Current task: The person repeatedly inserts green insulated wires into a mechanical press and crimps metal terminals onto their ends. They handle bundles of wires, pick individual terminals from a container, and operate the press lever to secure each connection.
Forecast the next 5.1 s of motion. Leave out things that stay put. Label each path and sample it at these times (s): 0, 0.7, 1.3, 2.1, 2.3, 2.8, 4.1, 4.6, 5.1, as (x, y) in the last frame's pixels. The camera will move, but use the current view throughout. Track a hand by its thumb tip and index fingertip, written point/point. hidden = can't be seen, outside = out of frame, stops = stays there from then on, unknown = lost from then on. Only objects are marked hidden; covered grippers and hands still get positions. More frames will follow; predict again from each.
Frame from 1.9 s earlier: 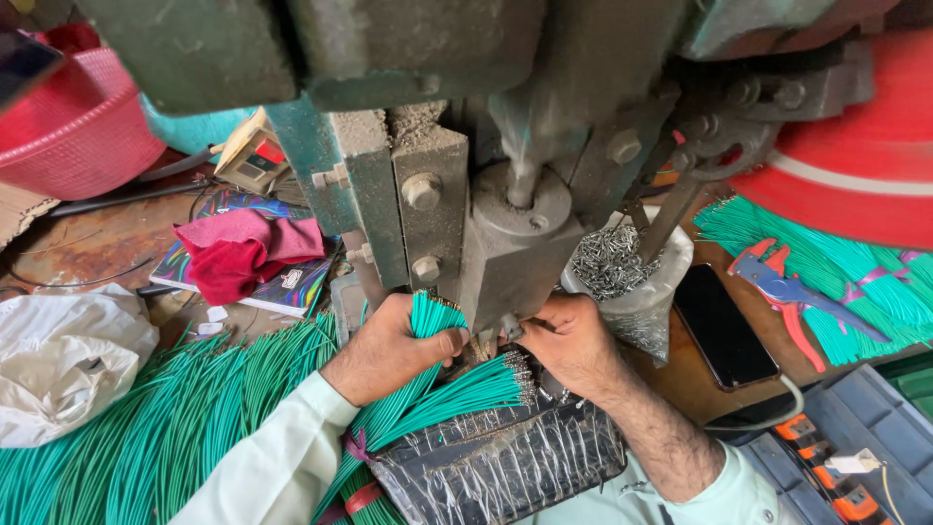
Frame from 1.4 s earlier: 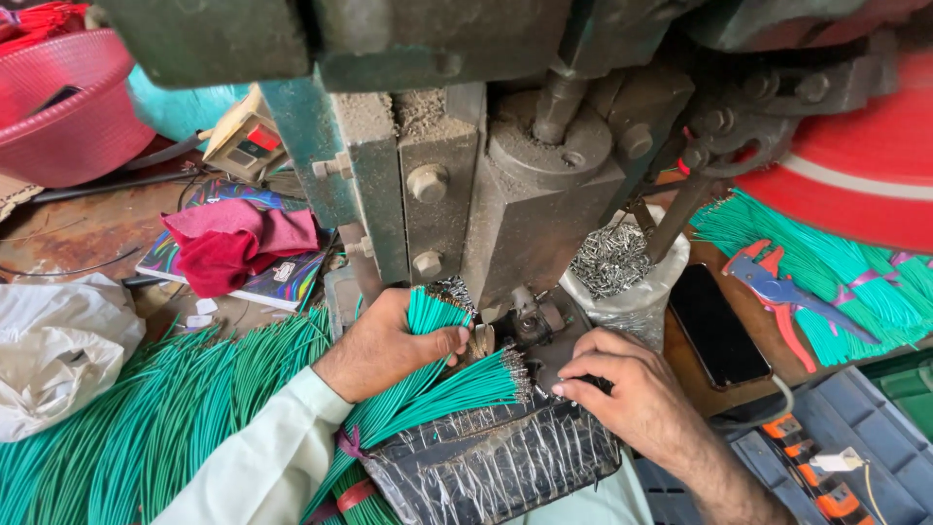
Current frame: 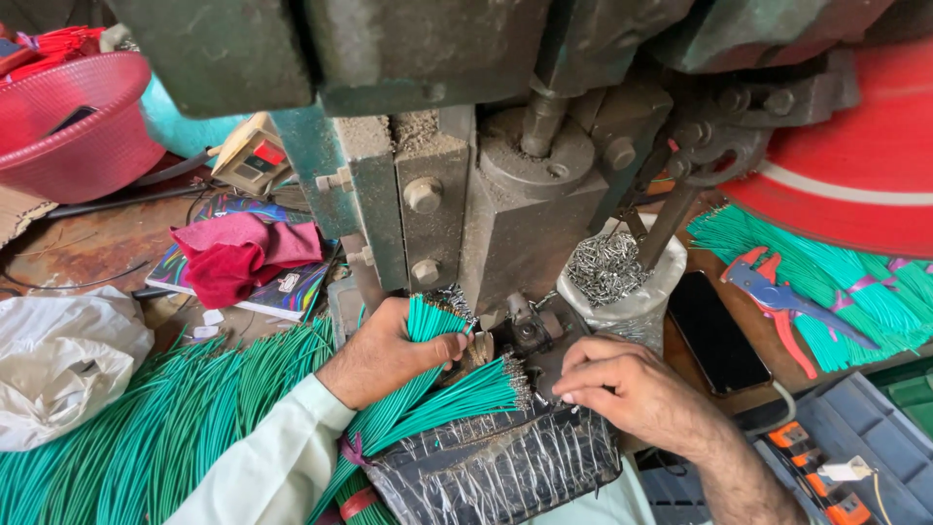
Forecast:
right hand: (566, 395)/(557, 387) (498, 334)/(496, 333) (574, 403)/(567, 390) (498, 335)/(496, 336) (500, 333)/(494, 327) (547, 401)/(541, 387) (578, 296)/(570, 285) (635, 257)/(625, 251) (566, 403)/(554, 391)

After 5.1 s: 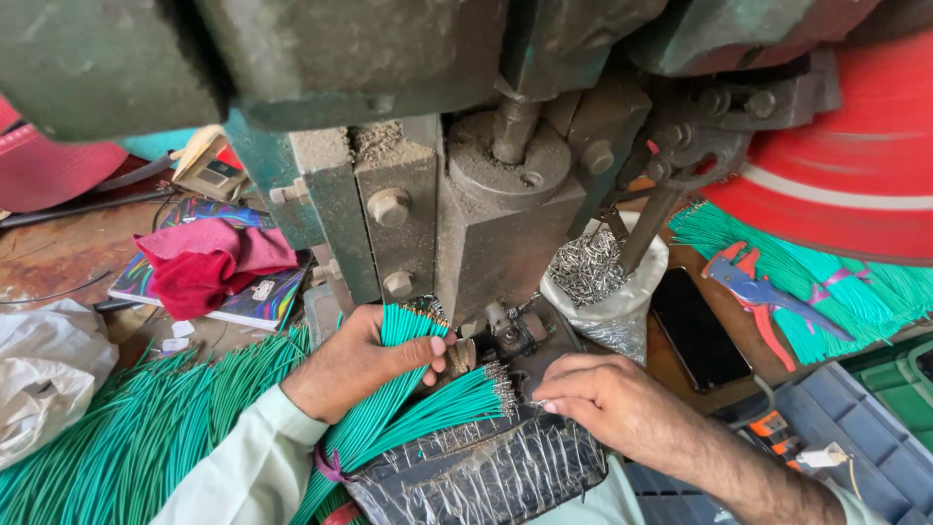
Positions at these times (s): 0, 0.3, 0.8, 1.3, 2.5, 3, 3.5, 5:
right hand: (552, 409)/(540, 396) (566, 383)/(558, 375) (543, 375)/(544, 370) (501, 339)/(488, 330) (496, 357)/(487, 345) (529, 340)/(523, 335) (482, 337)/(484, 339) (483, 339)/(482, 340)

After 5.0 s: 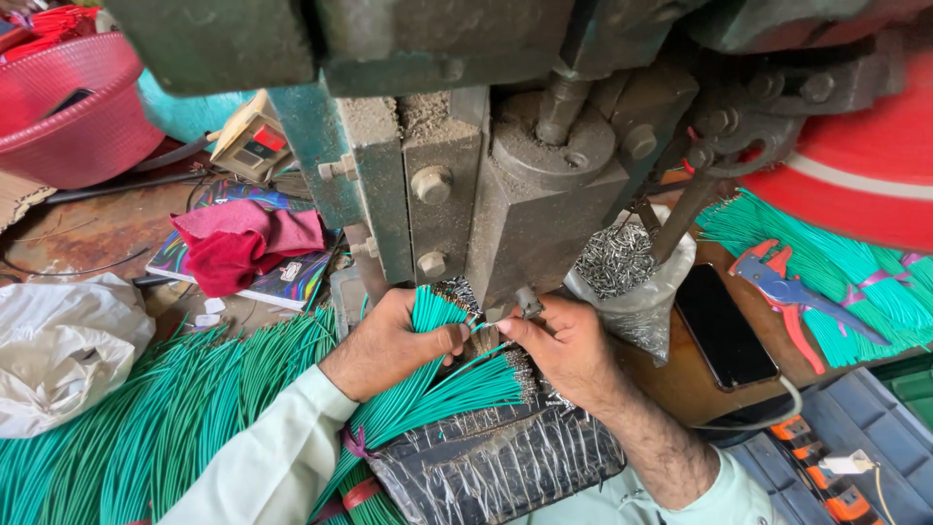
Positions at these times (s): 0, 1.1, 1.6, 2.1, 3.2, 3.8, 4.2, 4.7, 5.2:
right hand: (506, 327)/(505, 328) (522, 328)/(509, 318) (508, 326)/(502, 316) (557, 366)/(555, 357) (520, 347)/(512, 335) (557, 326)/(543, 319) (510, 322)/(505, 316) (508, 322)/(504, 319) (504, 326)/(500, 322)

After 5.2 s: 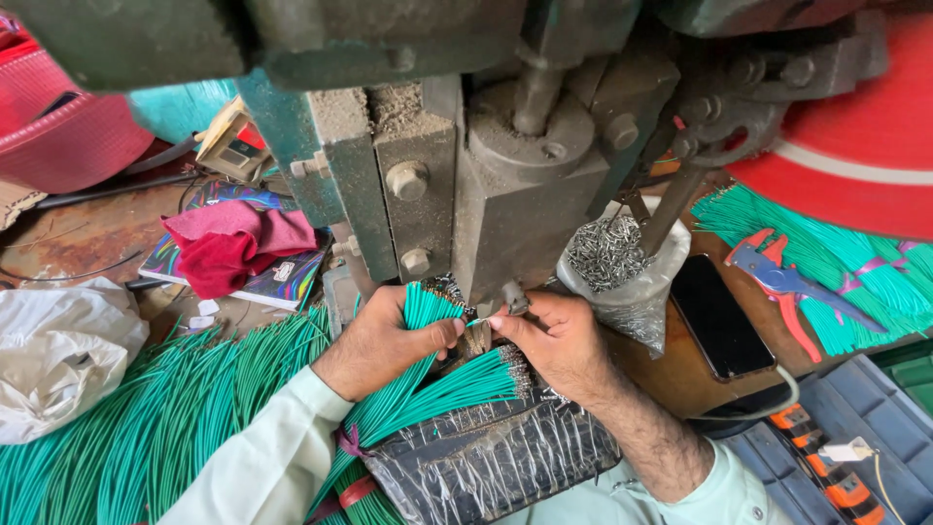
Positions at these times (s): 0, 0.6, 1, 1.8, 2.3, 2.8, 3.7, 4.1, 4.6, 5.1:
right hand: (498, 323)/(495, 319) (566, 354)/(563, 344) (512, 324)/(503, 316) (500, 323)/(495, 318) (561, 344)/(553, 335) (571, 356)/(570, 345) (498, 322)/(496, 321) (507, 336)/(498, 328) (560, 337)/(543, 326) (504, 321)/(497, 318)

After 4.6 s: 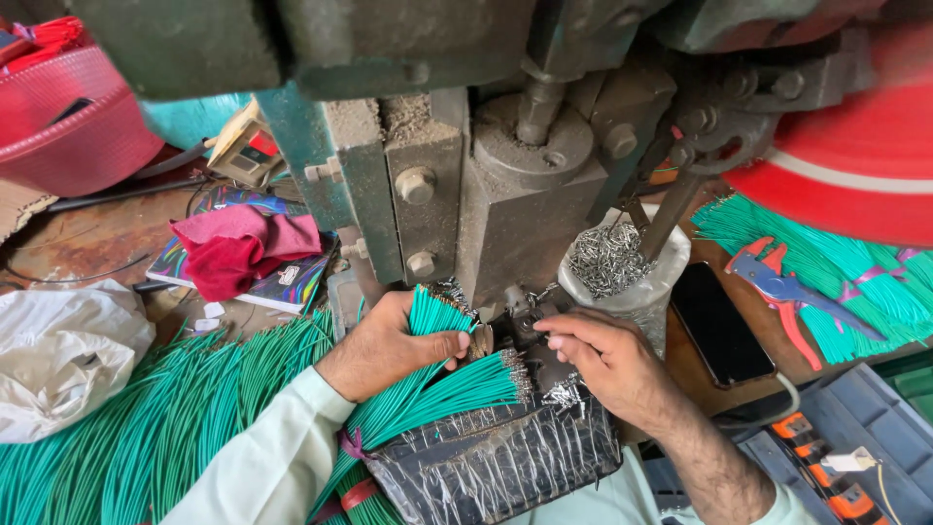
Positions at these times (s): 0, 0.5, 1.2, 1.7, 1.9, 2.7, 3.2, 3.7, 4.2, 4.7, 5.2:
right hand: (562, 342)/(546, 331) (507, 326)/(500, 323) (561, 391)/(557, 379) (559, 332)/(547, 327) (524, 325)/(513, 317) (530, 355)/(518, 345) (548, 331)/(542, 326) (500, 324)/(500, 324) (536, 376)/(531, 364) (533, 329)/(519, 324) (501, 327)/(500, 326)

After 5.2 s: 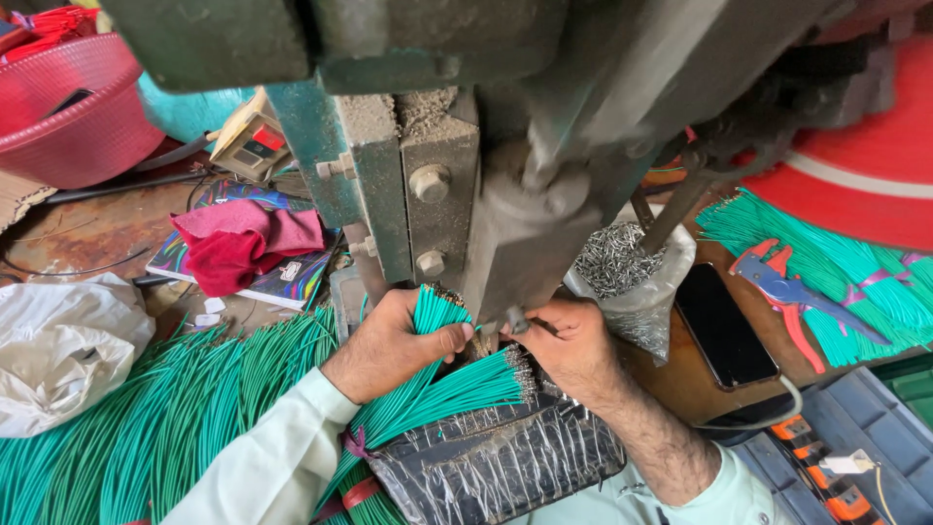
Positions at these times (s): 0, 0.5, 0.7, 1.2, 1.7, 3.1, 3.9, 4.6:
right hand: (507, 328)/(505, 326) (555, 355)/(545, 344) (570, 368)/(569, 356) (515, 325)/(509, 321) (505, 323)/(503, 323) (505, 326)/(506, 328) (562, 361)/(556, 353) (507, 328)/(504, 327)

